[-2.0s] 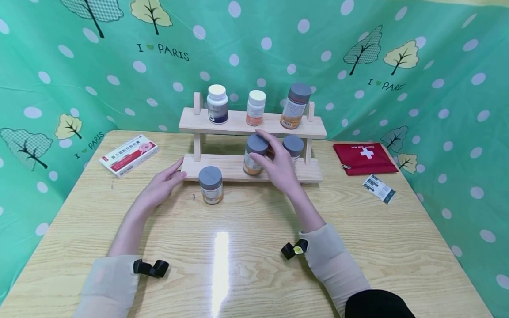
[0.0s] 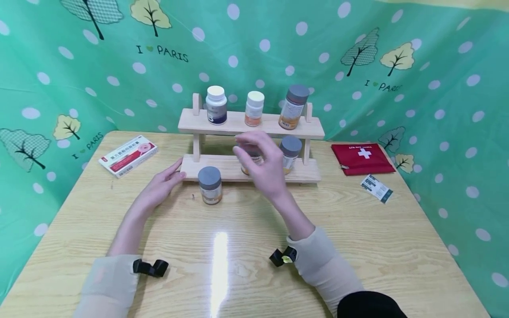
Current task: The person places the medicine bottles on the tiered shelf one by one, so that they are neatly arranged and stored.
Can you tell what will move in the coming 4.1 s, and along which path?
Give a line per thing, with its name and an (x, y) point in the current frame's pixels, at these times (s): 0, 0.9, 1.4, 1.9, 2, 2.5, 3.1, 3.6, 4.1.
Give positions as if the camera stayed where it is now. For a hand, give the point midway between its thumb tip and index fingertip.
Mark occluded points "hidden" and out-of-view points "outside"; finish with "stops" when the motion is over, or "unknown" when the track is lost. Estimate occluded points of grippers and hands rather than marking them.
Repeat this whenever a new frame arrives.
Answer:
gray-capped medicine bottle with white label: (210, 185) (210, 185) (210, 185) (208, 184) (208, 182) (210, 163) (211, 153) stops
right hand: (232, 143) (198, 176) (199, 177) (197, 175) (198, 172) (199, 151) (202, 139) (204, 139) (206, 141)

